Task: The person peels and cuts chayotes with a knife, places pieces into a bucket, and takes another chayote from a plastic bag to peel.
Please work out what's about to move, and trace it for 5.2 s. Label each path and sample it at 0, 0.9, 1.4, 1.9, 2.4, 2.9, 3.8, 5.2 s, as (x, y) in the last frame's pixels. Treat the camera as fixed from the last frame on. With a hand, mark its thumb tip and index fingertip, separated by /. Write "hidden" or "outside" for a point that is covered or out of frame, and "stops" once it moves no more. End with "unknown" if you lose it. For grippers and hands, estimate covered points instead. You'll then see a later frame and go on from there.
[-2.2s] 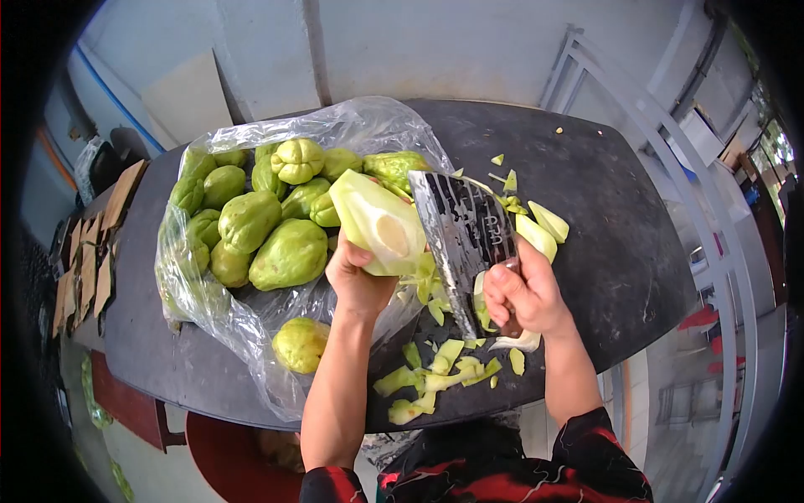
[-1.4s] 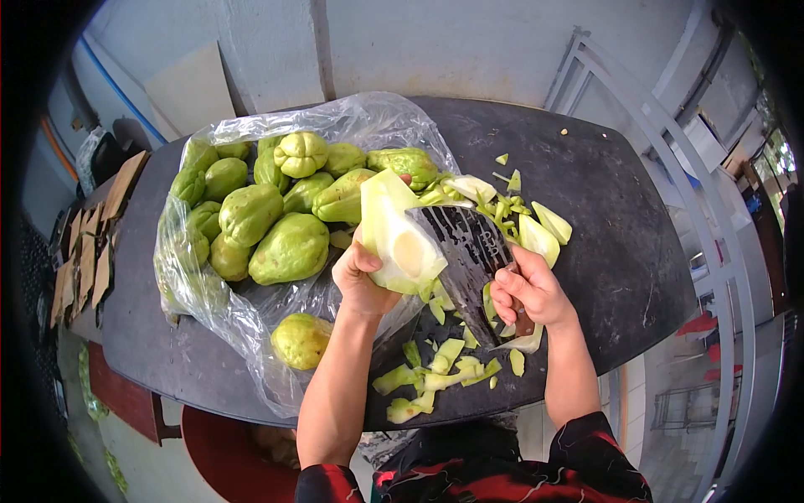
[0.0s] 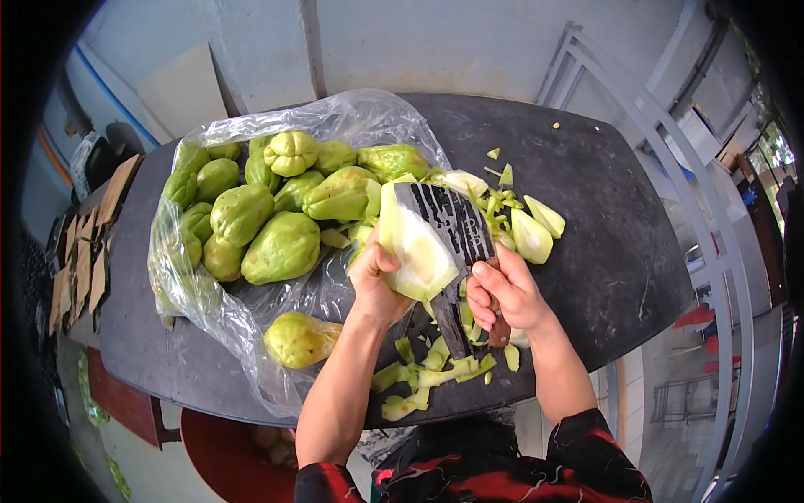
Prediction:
cleaver with wooden handle: (457, 251) (448, 256) (459, 253) (503, 206) (492, 225) (526, 210) (594, 209) (616, 220)
peeled chayote half: (413, 245) (410, 250) (395, 239) (387, 236) (378, 230) (215, 298) (279, 439) hidden
white chayote core slice: hidden hidden (450, 230) (480, 239) stops
pair of peeled chayote wedges: (536, 228) (536, 228) (536, 228) (536, 228) (536, 228) (536, 228) (536, 228) (571, 215)
left hand: (390, 262)/(410, 207) (399, 211)/(410, 205) (376, 199)/(390, 199) (345, 200)/(395, 185) (340, 205)/(377, 197) (166, 314)/(200, 258) (272, 442)/(273, 434) (525, 252)/(550, 231)
right hand: (475, 266)/(460, 259) (462, 260)/(461, 265) (479, 245)/(473, 245) (494, 230)/(519, 242) (505, 236)/(504, 239) (538, 223)/(538, 232) (612, 213)/(604, 220) (623, 224)/(622, 228)

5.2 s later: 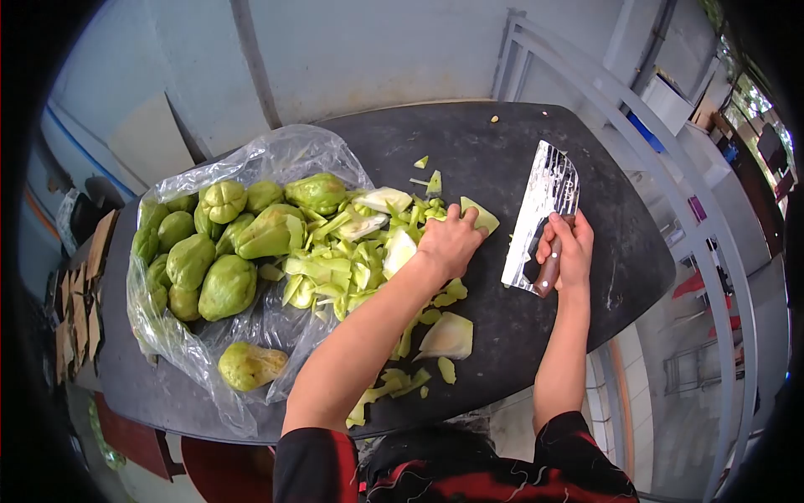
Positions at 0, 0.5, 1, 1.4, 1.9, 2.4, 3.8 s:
cleaver with wooden handle: (544, 210) (548, 210) (553, 210) (555, 209) (550, 208) (530, 213) (357, 386)
pair of peeled chayote wedges: (476, 216) (452, 221) (442, 221) (439, 216) (431, 211) (252, 279) hidden
bunch of chayote peels: (396, 381) (396, 381) (396, 381) (396, 381) (396, 381) (396, 381) (396, 333)
left hand: (454, 260)/(480, 233) (481, 244)/(493, 219) (474, 244)/(489, 205) (477, 232)/(483, 209) (469, 230)/(473, 208) (257, 245)/(271, 216) (277, 459)/(284, 458)
right hand: (552, 213)/(553, 217) (554, 214)/(556, 219) (557, 215)/(559, 219) (558, 214)/(561, 219) (553, 215)/(556, 220) (534, 219)/(539, 225) (383, 388)/(396, 388)

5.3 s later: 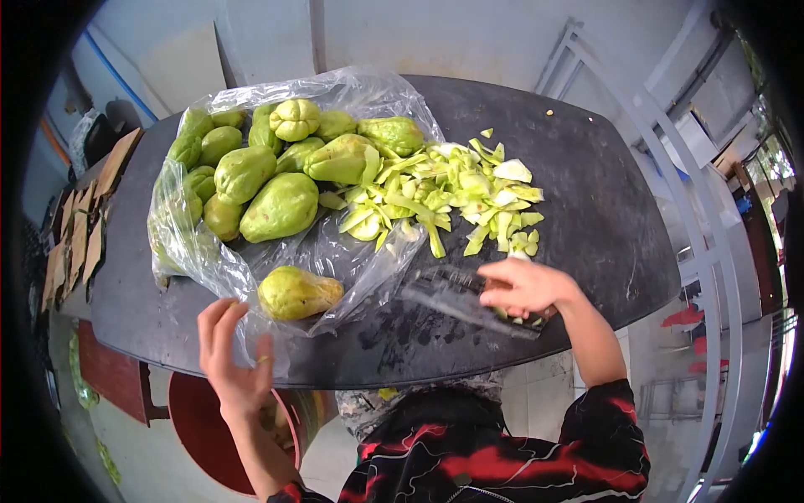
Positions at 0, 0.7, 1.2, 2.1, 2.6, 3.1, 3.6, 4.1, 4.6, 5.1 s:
cleaver with wooden handle: (457, 297) (534, 177) (527, 175) (479, 211) (445, 237) (448, 195) (453, 196) (534, 160) (551, 157) (539, 160)
yellowish chayote: (297, 293) (309, 296) (290, 254) (421, 168) (425, 182) (428, 209) (397, 189) (456, 164) (473, 157) (462, 156)
brownish chayote tip: hidden hidden hidden hidden hidden (468, 187) (484, 191) stops
bunch of chayote peels: (500, 224) (517, 212) (508, 206) (534, 192) stops
left hand: (251, 338)/(234, 306) (300, 339)/(313, 270) (295, 290)/(292, 241) (453, 202)/(391, 153) (434, 218)/(388, 172) (418, 226)/(413, 180) (390, 209)/(384, 166) (468, 190)/(453, 133) (456, 176)/(471, 139) (344, 180)/(355, 132)
right hand: (484, 300)/(497, 300) (551, 182)/(556, 185) (540, 188)/(555, 195) (491, 234)/(499, 228) (475, 265)/(480, 240) (483, 223)/(495, 222) (478, 225)/(490, 220) (539, 187)/(549, 194) (555, 184)/(563, 191) (545, 189)/(553, 196)

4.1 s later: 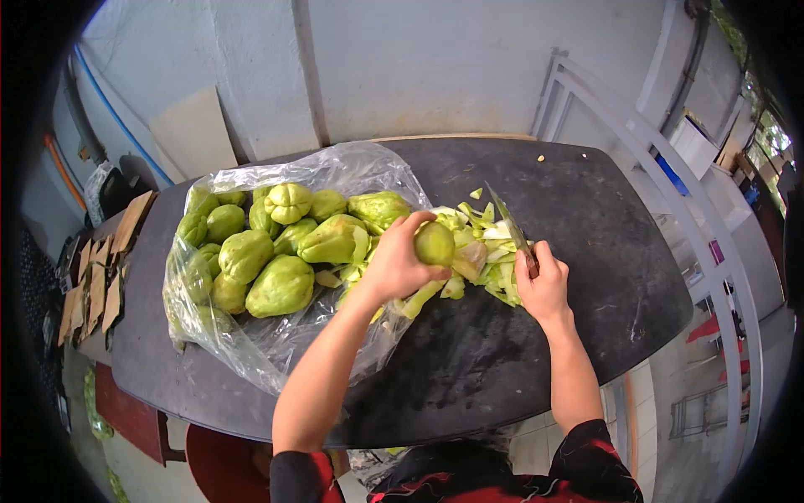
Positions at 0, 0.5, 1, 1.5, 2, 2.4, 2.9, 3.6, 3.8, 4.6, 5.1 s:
cleaver with wooden handle: (511, 228) (529, 221) (516, 227) (497, 234) (500, 236) (485, 256) (446, 298) (459, 272) (480, 250) (485, 253) (488, 254)
yellowish chayote: (432, 244) (457, 227) (441, 228) stops
long green chayote: (334, 240) (334, 240) (344, 240) (348, 239) (338, 225) (345, 226) (375, 265) (375, 272) (334, 226) (362, 235) (375, 239)
left hand: (445, 268)/(428, 212) (443, 246)/(455, 207) (335, 261)/(342, 214) (336, 268)/(348, 213) (326, 250)/(343, 202) (344, 260)/(335, 202) (387, 302)/(351, 232) (368, 280)/(384, 250) (310, 243)/(354, 181) unknown
right hand: (519, 254)/(529, 260) (535, 248)/(544, 254) (524, 255)/(533, 261) (510, 264)/(521, 266) (515, 263)/(524, 265) (501, 286)/(513, 288) (467, 316)/(482, 317) (483, 304)/(497, 300) (497, 286)/(511, 284) unknown

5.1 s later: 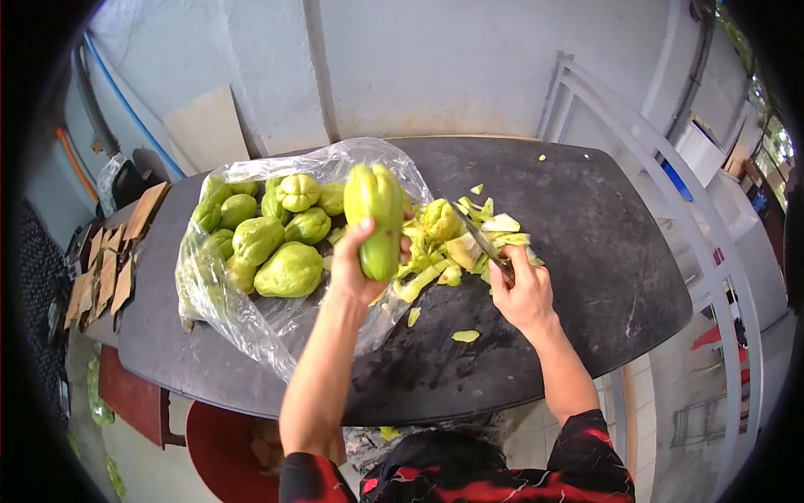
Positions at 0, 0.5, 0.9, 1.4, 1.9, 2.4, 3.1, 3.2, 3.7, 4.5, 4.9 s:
cleaver with wooden handle: (479, 239) (467, 254) (459, 266) (432, 298) (440, 282) (466, 251) (416, 301) (408, 312) (427, 287) (476, 247) (432, 290)
long green chayote: (374, 220) (414, 275) (320, 283) (410, 256) (396, 277) (397, 276) (385, 266) (393, 271) (394, 282) (374, 273) (396, 281)
left hand: (367, 219)/(394, 198) (417, 292)/(425, 265) (329, 302)/(327, 262) (418, 282)/(394, 241) (414, 317)/(396, 254) (408, 308)/(393, 251) (400, 299)/(385, 253) (410, 297)/(385, 250) (419, 307)/(391, 258) (339, 264)/(380, 249) (410, 313)/(392, 257)
right hand: (492, 265)/(501, 255) (489, 282)/(480, 247) (474, 288)/(474, 261) (468, 313)/(459, 287) (472, 292)/(464, 275) (488, 267)/(489, 253) (450, 312)/(442, 292) (442, 319)/(433, 299) (455, 298)/(447, 284) (485, 266)/(491, 262) (464, 305)/(457, 282)

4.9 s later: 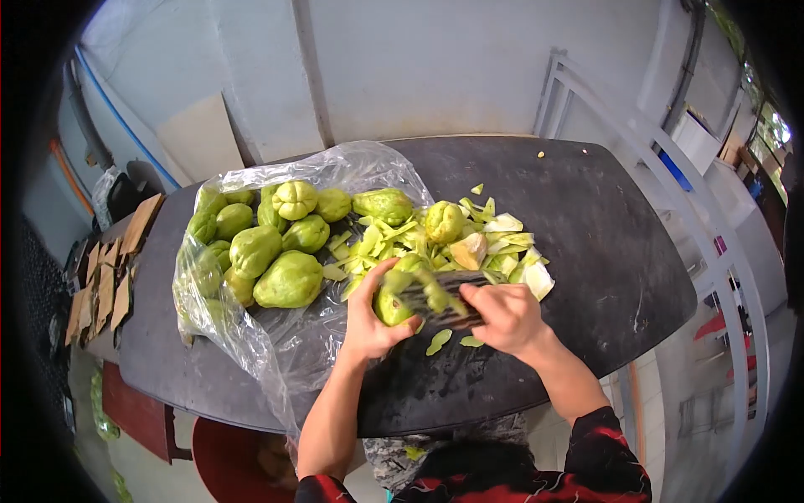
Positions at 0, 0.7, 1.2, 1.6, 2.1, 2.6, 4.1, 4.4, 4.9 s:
cleaver with wooden handle: (440, 297) (457, 263) (458, 256) (404, 328) (394, 338) (417, 306) (431, 298) (407, 341) (417, 319)
long green chayote: (401, 289) (400, 294) (375, 285) (375, 288) (375, 290) (369, 290) (379, 295) (383, 288) (382, 284)
left hand: (417, 322)/(396, 264) (407, 315)/(394, 263) (338, 269)/(382, 263) (339, 275)/(386, 267) (337, 278)/(386, 271) (333, 281)/(378, 268) (342, 288)/(383, 269) (349, 292)/(401, 277) (348, 293)/(388, 272)
right hand: (473, 311)/(465, 288) (483, 280)/(483, 268) (474, 283)/(480, 281) (441, 323)/(434, 316) (426, 332)/(421, 325) (448, 309)/(444, 300) (463, 308)/(455, 296) (441, 333)/(438, 327) (454, 310)/(448, 301)

